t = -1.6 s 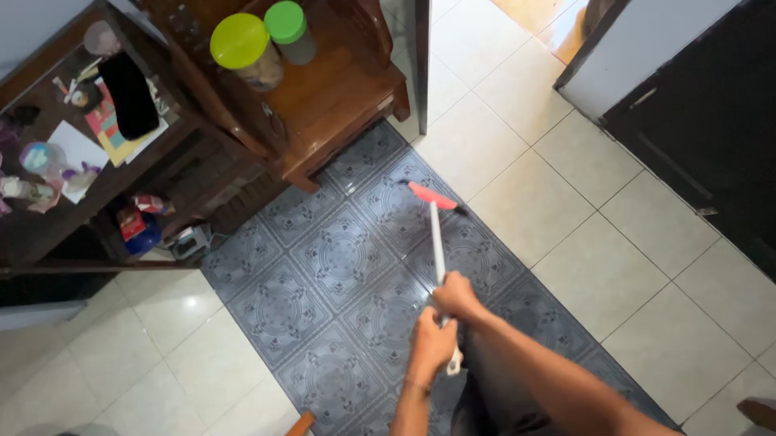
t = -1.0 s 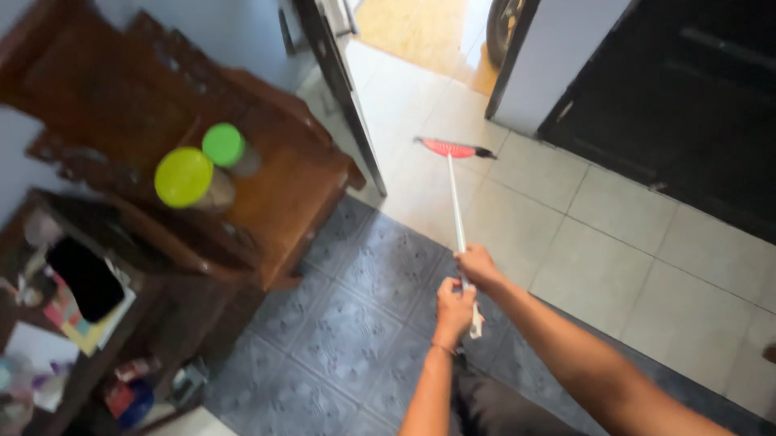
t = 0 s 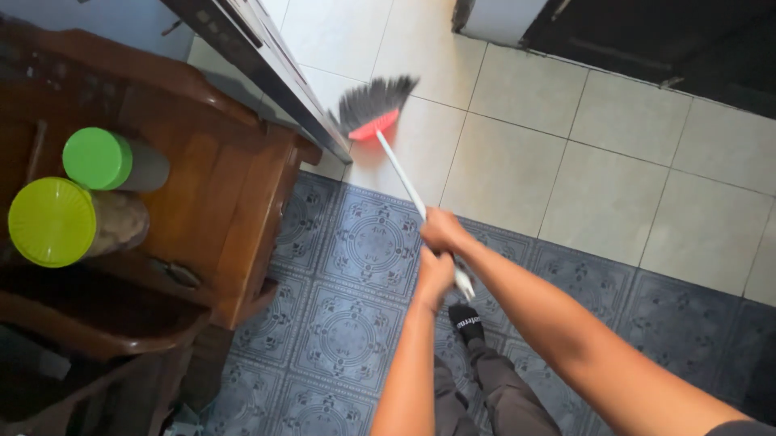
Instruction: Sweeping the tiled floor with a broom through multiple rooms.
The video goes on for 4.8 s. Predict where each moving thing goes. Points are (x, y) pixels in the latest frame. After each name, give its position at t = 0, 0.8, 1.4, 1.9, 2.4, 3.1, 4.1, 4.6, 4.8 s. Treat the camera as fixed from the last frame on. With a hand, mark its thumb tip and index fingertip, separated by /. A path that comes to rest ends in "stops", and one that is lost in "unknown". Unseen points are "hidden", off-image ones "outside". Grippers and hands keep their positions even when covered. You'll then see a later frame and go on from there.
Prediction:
broom with red head, black bristles and white handle: (406, 182) (410, 239) (452, 273) (431, 356) (452, 351) outside outside outside outside
left hand: (446, 248)/(442, 249) (450, 316)/(457, 329) (497, 396)/(500, 396) outside outside outside outside outside outside
right hand: (425, 227)/(423, 225) (429, 284)/(425, 272) (468, 334)/(467, 310) (447, 407)/(444, 393) (463, 406)/(457, 385) outside outside outside outside

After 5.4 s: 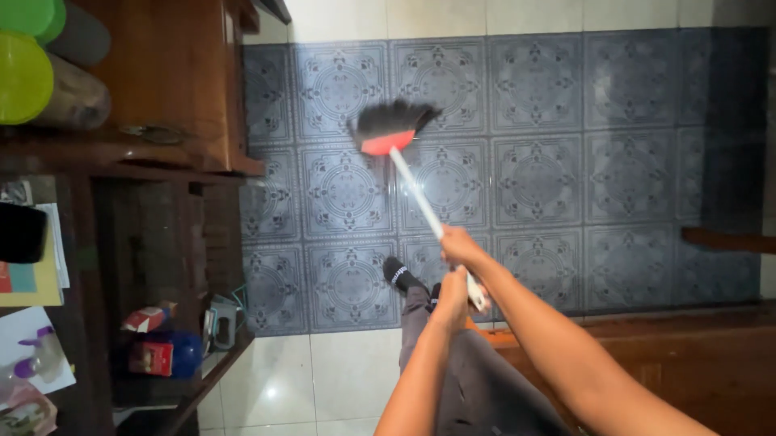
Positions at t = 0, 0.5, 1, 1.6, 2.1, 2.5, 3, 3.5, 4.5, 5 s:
broom with red head, black bristles and white handle: (423, 203) (411, 188) (385, 298) (343, 329) (358, 298) (339, 331) (348, 272) (340, 334) (330, 371) (303, 348)
left hand: (462, 269)/(477, 279) (437, 260)/(452, 274) (416, 369)/(430, 387) (375, 411)/(385, 433) (378, 393)/(383, 404) (375, 413)/(384, 428) (373, 360)/(383, 371) (396, 414)/(408, 431) (405, 430)/outside (363, 407)/(381, 411)
right hand: (444, 238)/(433, 233) (426, 224)/(418, 223) (397, 336)/(392, 332) (362, 370)/(360, 363) (368, 336)/(365, 331) (359, 369)/(357, 362) (364, 304)/(362, 297) (372, 367)/(367, 353) (375, 395)/(372, 385) (339, 360)/(343, 353)

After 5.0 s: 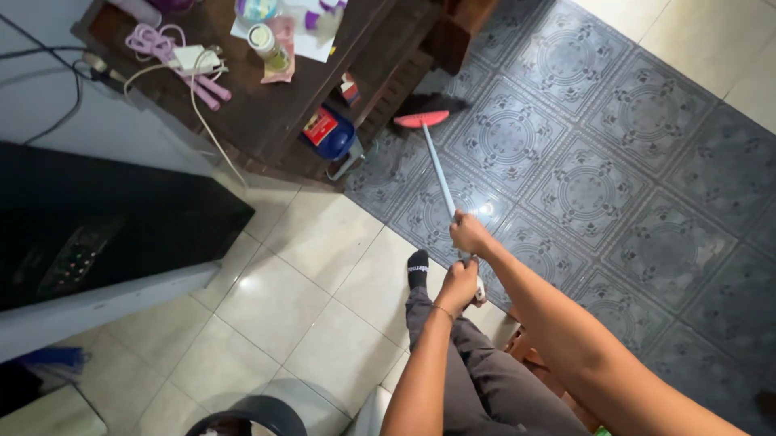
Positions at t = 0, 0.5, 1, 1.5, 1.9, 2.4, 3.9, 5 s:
broom with red head, black bristles and white handle: (444, 188) (459, 243) (550, 212) (416, 268) (484, 255) (419, 290) (449, 258) (449, 310)
left hand: (475, 260)/(478, 278) (516, 335)/(515, 360) (541, 280)/(528, 296) (405, 344)/(395, 358) (456, 345)/(439, 354) (386, 364)/(382, 370) (429, 345)/(423, 361) (393, 380)/(385, 388)
right hand: (453, 225)/(453, 225) (477, 290)/(470, 280) (536, 240)/(535, 242) (399, 305)/(397, 295) (458, 292)/(465, 278) (390, 324)/(394, 318) (429, 290)/(432, 280) (410, 340)/(422, 329)

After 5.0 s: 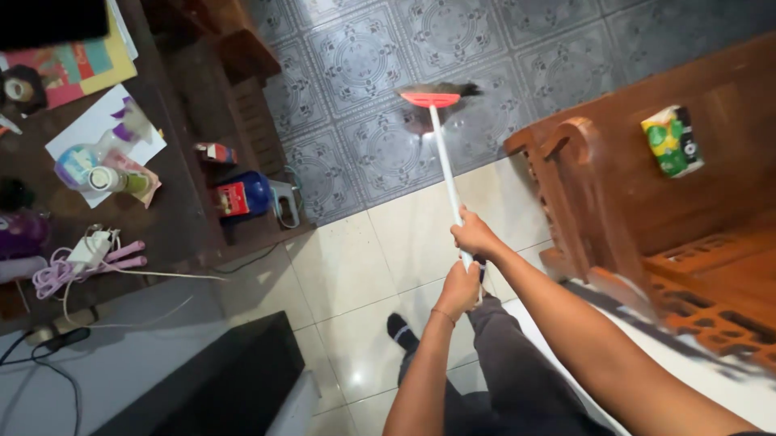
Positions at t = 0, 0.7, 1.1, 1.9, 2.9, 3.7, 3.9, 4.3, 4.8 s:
broom with red head, black bristles and white handle: (449, 179) (381, 289) (366, 252) (389, 302) (257, 363) (373, 362) (351, 361) (434, 354) (420, 293)
left hand: (475, 263)/(478, 275) (425, 367)/(431, 390) (404, 327)/(412, 342) (442, 370)/(452, 380) (331, 372)/(343, 372) (460, 409)/(477, 415) (420, 397)/(438, 399) (513, 402)/(527, 407) (481, 363)/(477, 360)
right hand: (453, 229)/(453, 215) (398, 326)/(402, 300) (388, 292)/(391, 275) (415, 333)/(414, 317) (301, 370)/(289, 351) (415, 385)/(407, 356) (387, 374)/(382, 356) (475, 377)/(473, 364) (454, 330)/(453, 322)

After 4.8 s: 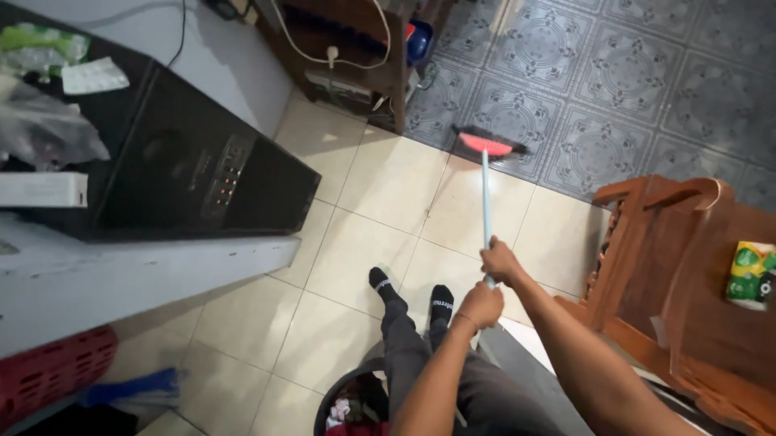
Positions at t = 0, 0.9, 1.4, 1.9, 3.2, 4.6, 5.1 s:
broom with red head, black bristles and white handle: (487, 212) (438, 272) (403, 310) (422, 264) (146, 421) outside outside
left hand: (498, 297)/(492, 296) (470, 351)/(474, 376) (451, 372)/(453, 370) (458, 332)/(464, 352) (122, 432)/(165, 430) outside outside
right hand: (486, 264)/(488, 259) (442, 317)/(445, 311) (418, 336)/(426, 337) (431, 294)/(437, 293) (197, 387)/(202, 379) outside outside

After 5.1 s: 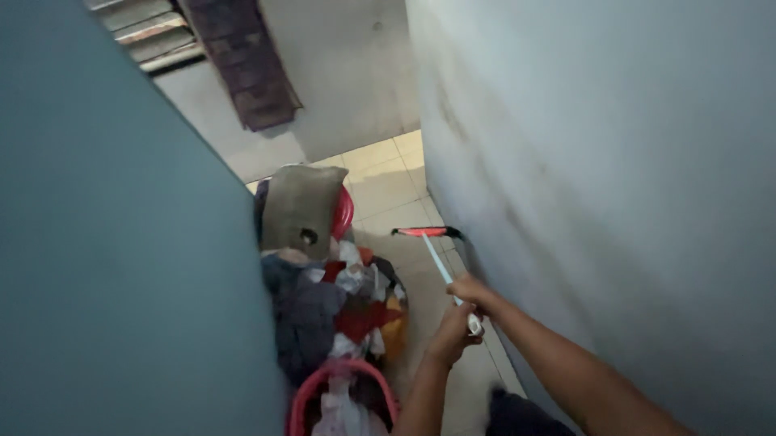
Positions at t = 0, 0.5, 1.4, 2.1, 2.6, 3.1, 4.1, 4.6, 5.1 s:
broom with red head, black bristles and white handle: (443, 269) (399, 168) (317, 105) (237, 85) (182, 101) (131, 138) (129, 214) (112, 180) (130, 211)
left hand: (472, 304)/(479, 310) (416, 178)/(424, 185) (331, 97)/(337, 99) (259, 73)/(267, 75) (200, 86)/(205, 86) (146, 118)/(151, 116) (137, 172)/(144, 168) (123, 135)/(133, 139) (139, 173)/(146, 172)
right hand: (448, 290)/(453, 293) (407, 193)/(410, 200) (328, 117)/(334, 123) (253, 92)/(260, 95) (199, 109)/(208, 110) (151, 139)/(158, 141) (149, 195)/(153, 201) (131, 161)/(132, 169) (147, 196)/(151, 197)

